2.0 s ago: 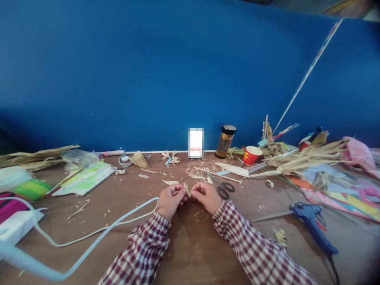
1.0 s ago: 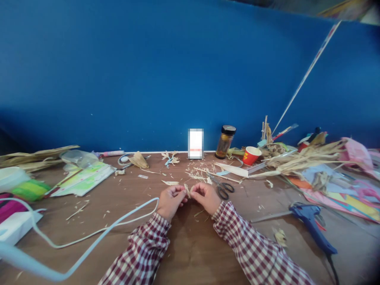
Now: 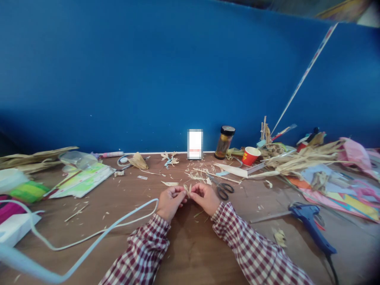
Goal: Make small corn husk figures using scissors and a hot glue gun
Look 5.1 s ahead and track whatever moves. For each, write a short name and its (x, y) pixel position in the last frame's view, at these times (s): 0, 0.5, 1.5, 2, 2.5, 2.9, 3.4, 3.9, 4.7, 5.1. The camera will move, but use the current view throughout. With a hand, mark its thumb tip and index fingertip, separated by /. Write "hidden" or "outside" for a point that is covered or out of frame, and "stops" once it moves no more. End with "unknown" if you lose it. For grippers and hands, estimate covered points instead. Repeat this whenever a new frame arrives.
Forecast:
left hand: (187, 191)/(185, 190) (188, 190)/(186, 190) (186, 188)/(183, 189) (188, 191)/(186, 191) (187, 190)/(185, 190) (187, 190)/(185, 191) (191, 193)/(189, 191) (191, 194)/(190, 198) (192, 195)/(191, 195) (191, 193)/(189, 194)

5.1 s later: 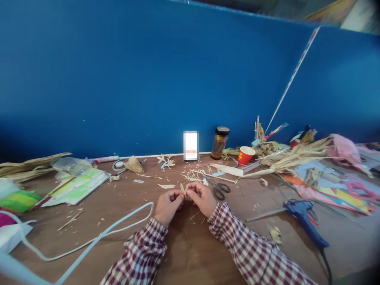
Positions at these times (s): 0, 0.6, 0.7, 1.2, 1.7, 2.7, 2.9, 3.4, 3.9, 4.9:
thin corn husk strip: (195, 215) (195, 215) (195, 215) (210, 201) (196, 193) (185, 210) (183, 206) hidden hidden (192, 203)
right hand: (187, 191)/(186, 190) (195, 187)/(191, 181) (203, 179)/(200, 176) (216, 199)/(213, 196) (206, 190)/(204, 192) (192, 204)/(189, 204) (187, 199)/(186, 194) (187, 200)/(188, 196) (189, 197)/(189, 196) (191, 192)/(192, 188)

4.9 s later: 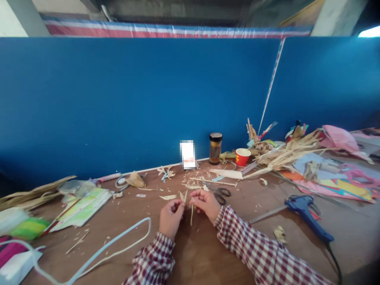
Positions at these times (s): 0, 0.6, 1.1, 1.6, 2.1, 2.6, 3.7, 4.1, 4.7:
left hand: (186, 202)/(184, 202) (187, 202)/(186, 202) (189, 204)/(187, 205) (191, 205)/(189, 206) (189, 205)/(188, 204) (193, 205)/(190, 204) (192, 203)/(192, 205) (194, 205)/(192, 207) (193, 206)/(192, 209)
right hand: (191, 200)/(191, 196) (191, 199)/(192, 201) (189, 203)/(190, 202) (188, 203)/(188, 204) (192, 196)/(191, 196) (193, 197)/(192, 203) (191, 200)/(193, 203) (191, 201)/(193, 204) (192, 198)/(190, 205)

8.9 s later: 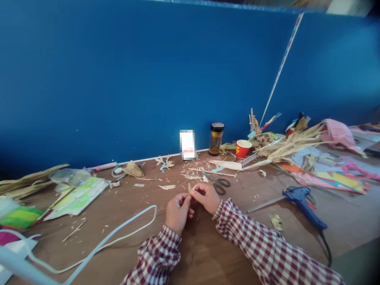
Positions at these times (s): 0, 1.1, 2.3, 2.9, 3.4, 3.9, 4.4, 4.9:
left hand: (192, 195)/(192, 198) (191, 194)/(191, 195) (187, 192)/(187, 192) (191, 194)/(191, 194) stops
right hand: (191, 192)/(193, 197) (192, 190)/(193, 195) (195, 185)/(192, 187) (193, 188)/(192, 194) (193, 189)/(192, 193) (192, 189)/(193, 194) (192, 190)/(192, 194) (191, 192)/(191, 193)

